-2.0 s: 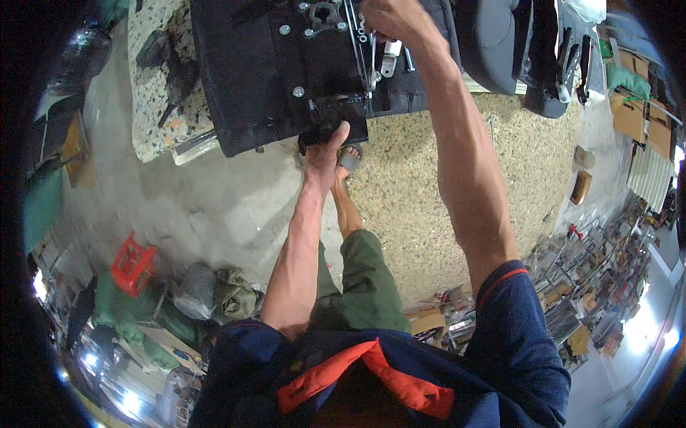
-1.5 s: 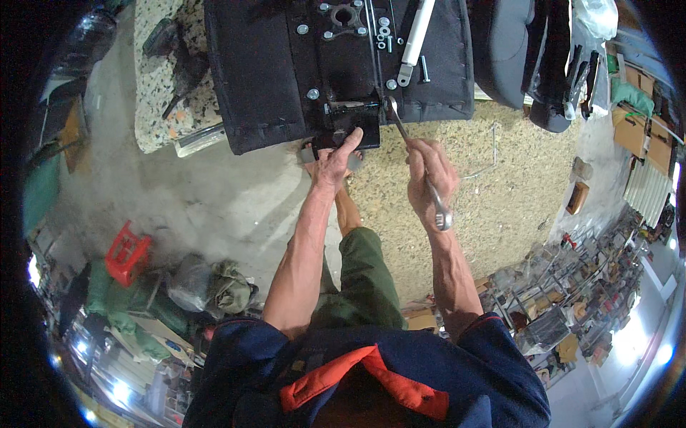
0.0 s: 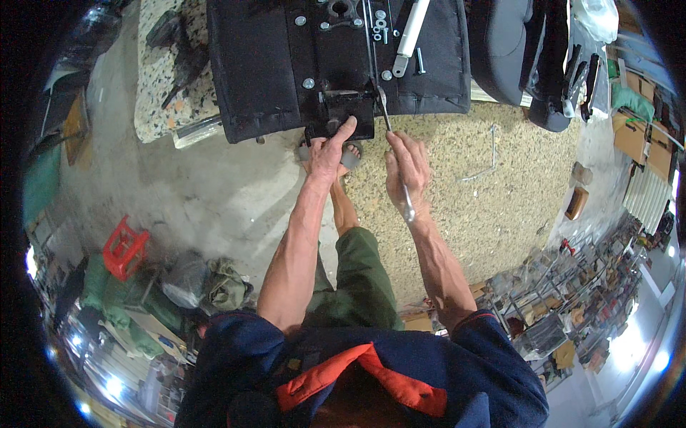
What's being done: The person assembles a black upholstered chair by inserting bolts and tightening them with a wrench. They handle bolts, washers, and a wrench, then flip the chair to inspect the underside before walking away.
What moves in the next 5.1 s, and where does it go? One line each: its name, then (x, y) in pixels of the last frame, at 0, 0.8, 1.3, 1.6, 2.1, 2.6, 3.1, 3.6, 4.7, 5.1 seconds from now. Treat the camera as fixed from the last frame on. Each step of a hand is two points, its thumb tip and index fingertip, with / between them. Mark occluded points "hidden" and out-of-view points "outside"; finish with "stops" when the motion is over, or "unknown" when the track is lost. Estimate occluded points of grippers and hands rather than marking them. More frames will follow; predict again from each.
silver combination wrench: (396, 153) (432, 127) (391, 150) (399, 61) (413, 151) (405, 63) (424, 202) (351, 278) (383, 302) (380, 301)
left hand: (355, 122)/(350, 118) (354, 121)/(350, 115) (353, 122)/(349, 116) (353, 122)/(347, 113) (355, 123)/(349, 116) (352, 121)/(346, 109) (346, 136)/(328, 119) (304, 169)/(297, 151) (320, 300)/(313, 289) (315, 296)/(310, 288)
right hand: (389, 149)/(391, 133) (419, 100)/(421, 111) (383, 147)/(387, 132) (395, 39)/(395, 58) (402, 133)/(401, 126) (391, 41)/(398, 62) (415, 193)/(410, 204) (348, 282)/(349, 286) (380, 308)/(381, 308) (377, 309)/(377, 308)

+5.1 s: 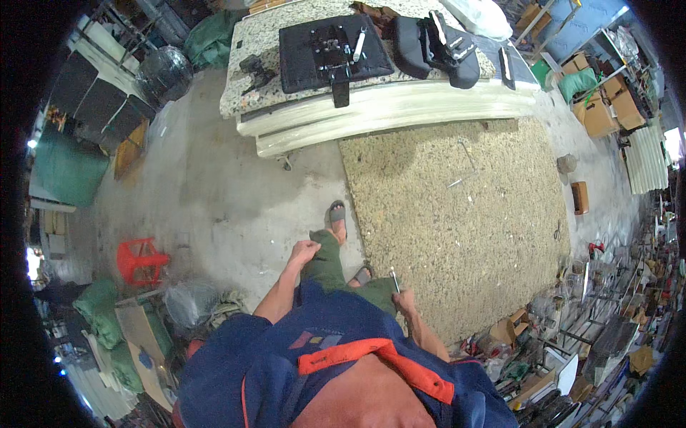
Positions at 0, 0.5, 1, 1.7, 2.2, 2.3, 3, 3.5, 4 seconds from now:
silver combination wrench: (396, 285) (402, 145) (396, 75) (397, 80) (392, 107) (390, 115) (388, 164) (378, 171) (411, 154)
black upholstered chair seat with metal plate: (333, 50) (333, 50) (336, 70) (334, 66) stops
left hand: (321, 246)/(317, 246) (281, 107)/(272, 112) (280, 83)/(282, 81) (279, 86)/(281, 82) (338, 109)/(334, 102) (337, 105)/(333, 101) (333, 104)/(331, 102) (352, 162)/(349, 159) (347, 163)/(346, 155)
right hand: (394, 295)/(395, 297) (398, 151)/(399, 161) (390, 65)/(394, 72) (392, 66)/(394, 70) (389, 96)/(386, 99) (384, 110)/(383, 112) (385, 160)/(382, 162) (375, 172)/(373, 172) (406, 161)/(408, 161)

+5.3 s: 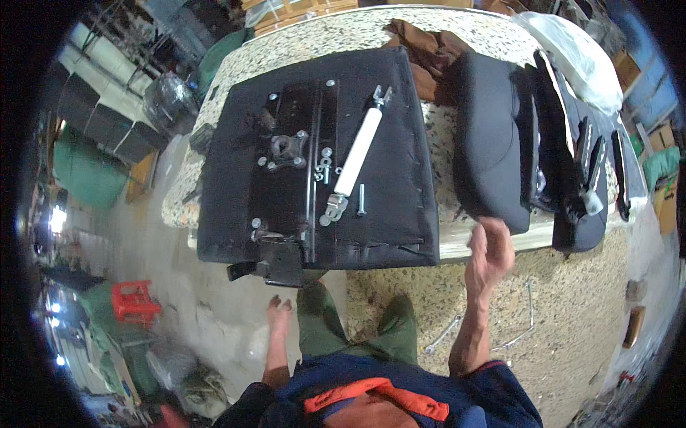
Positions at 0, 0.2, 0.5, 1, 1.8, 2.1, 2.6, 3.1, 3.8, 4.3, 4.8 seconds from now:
white gas strut: (359, 152) (359, 152) (359, 152) (362, 155) (373, 165) (309, 132) (237, 191) (239, 195) (245, 187) (249, 178) (254, 182)
long silver bolt: (361, 199) (361, 199) (361, 199) (361, 199) (361, 199) (361, 199) (361, 199) (373, 210) (370, 197) (289, 125) (287, 128)
left hand: (288, 302)/(277, 297) (247, 303)/(240, 300) (226, 298)/(219, 292) (274, 297)/(246, 286) (266, 347)/(261, 344) (206, 255)/(215, 253) (251, 187)/(260, 193) (251, 183)/(261, 189) (255, 175)/(264, 180) (258, 169)/(266, 169) (271, 176)/(278, 177)
right hand: (474, 229)/(477, 225) (391, 157)/(403, 154) (377, 151)/(392, 158) (375, 148)/(405, 161) (373, 171)/(404, 180) (309, 151)/(338, 159) (239, 214)/(259, 216) (372, 227)/(387, 217) (372, 209)/(380, 209) (300, 130)/(299, 126) (298, 131)/(297, 126)

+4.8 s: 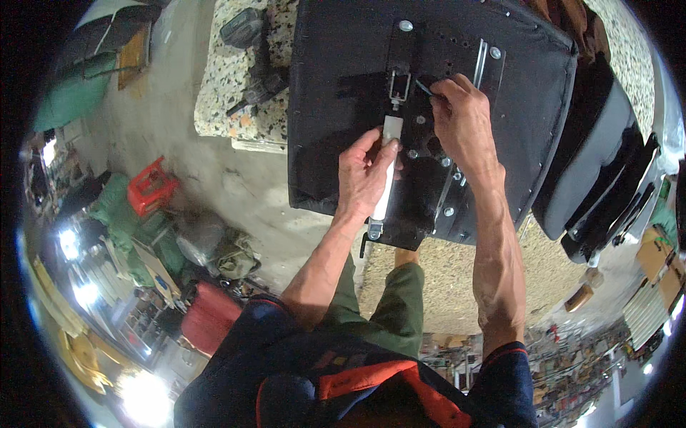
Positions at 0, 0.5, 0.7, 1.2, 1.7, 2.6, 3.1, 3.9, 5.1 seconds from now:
long silver bolt: (426, 89) (434, 92) (433, 90) (457, 95) (481, 75) (481, 75) (481, 75) hidden hidden
L-shaped socket wrench: (518, 245) (518, 245) (518, 245) (518, 245) (518, 245) (514, 243) (473, 263) (265, 324) (125, 239)
left hand: (396, 143)/(396, 133) (402, 145)/(401, 131) (403, 148)/(401, 134) (397, 142)/(394, 128) (371, 122)/(370, 123) (384, 297)/(364, 287) (370, 291)/(362, 282) (197, 305)/(201, 299) (109, 252)/(100, 249)
right hand: (439, 97)/(437, 88) (444, 99)/(442, 91) (444, 98)/(442, 88) (460, 105)/(468, 93) (467, 302)/(471, 299) (493, 237)/(489, 241) (495, 281)/(496, 282) (291, 332)/(287, 318) (142, 202)/(145, 195)

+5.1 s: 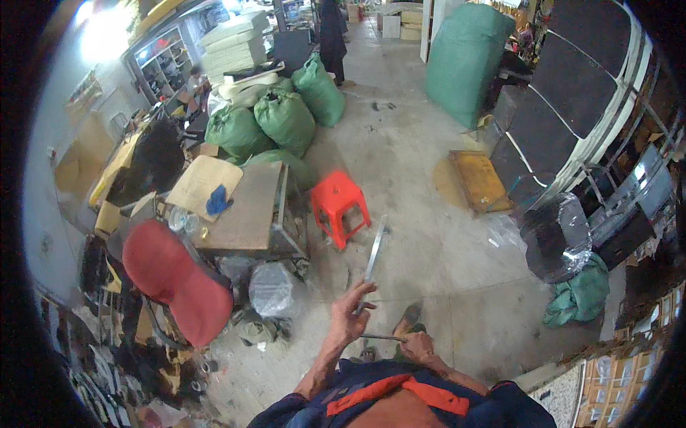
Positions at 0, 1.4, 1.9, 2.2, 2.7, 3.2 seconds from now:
L-shaped socket wrench: (360, 316) (410, 80) (396, 58) (390, 48) (388, 37) (381, 34)
left hand: (362, 310)/(368, 284) (399, 58)/(402, 61) (381, 62)/(384, 63) (385, 47)/(387, 49) (382, 35)/(382, 37) (376, 35)/(377, 36)
right hand: (400, 344)/(406, 343) (458, 60)/(460, 66) (409, 30)/(410, 32) (405, 24)/(405, 27) (401, 19)/(401, 21) (387, 17)/(386, 17)

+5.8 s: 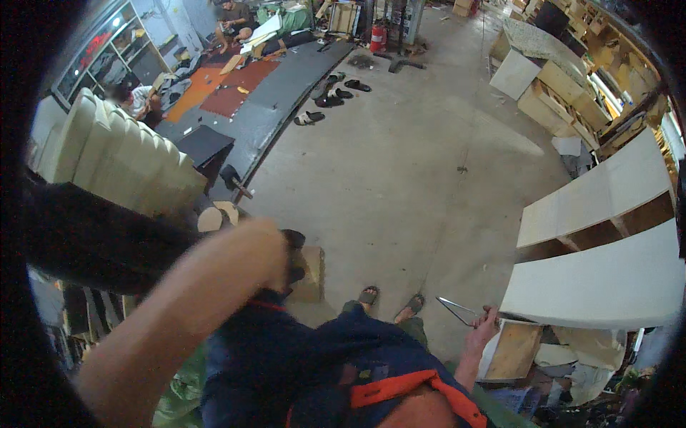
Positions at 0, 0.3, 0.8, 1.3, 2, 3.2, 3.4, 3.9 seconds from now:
L-shaped socket wrench: (439, 300) (414, 311) (410, 407) (394, 381) (427, 337) (414, 378) (419, 376) (412, 366)
right hand: (495, 307)/(486, 311) (477, 340)/(467, 341) (445, 413)/(433, 413) outside (433, 398)/(424, 402) outside (421, 427)/(415, 425) (417, 419)/(420, 423)

